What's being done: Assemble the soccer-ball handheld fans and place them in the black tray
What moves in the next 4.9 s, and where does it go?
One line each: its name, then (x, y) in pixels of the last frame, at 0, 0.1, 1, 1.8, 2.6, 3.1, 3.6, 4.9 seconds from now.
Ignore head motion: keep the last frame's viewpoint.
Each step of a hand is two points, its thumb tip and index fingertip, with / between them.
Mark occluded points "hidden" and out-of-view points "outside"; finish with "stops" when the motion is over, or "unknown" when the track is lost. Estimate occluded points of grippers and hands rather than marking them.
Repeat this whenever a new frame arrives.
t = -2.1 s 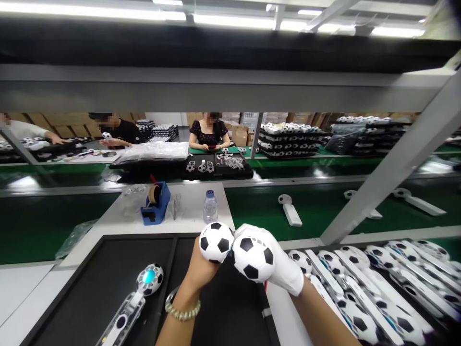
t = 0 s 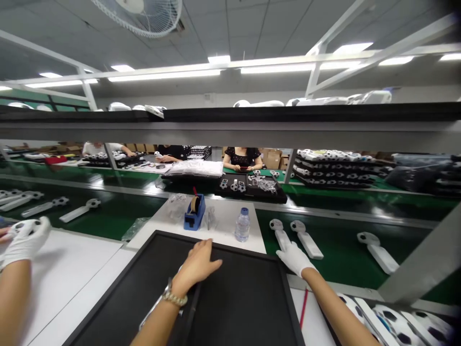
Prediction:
soccer-ball handheld fan: (155, 308) (183, 282) (244, 252) (237, 255) (238, 251) (277, 275) (276, 235) (303, 239)
left hand: (220, 261)/(215, 240) (198, 279)/(193, 256) (241, 228)/(254, 228) (244, 230)/(239, 233) (244, 230)/(242, 232) (292, 291)/(288, 269) (271, 257)/(268, 244) unknown

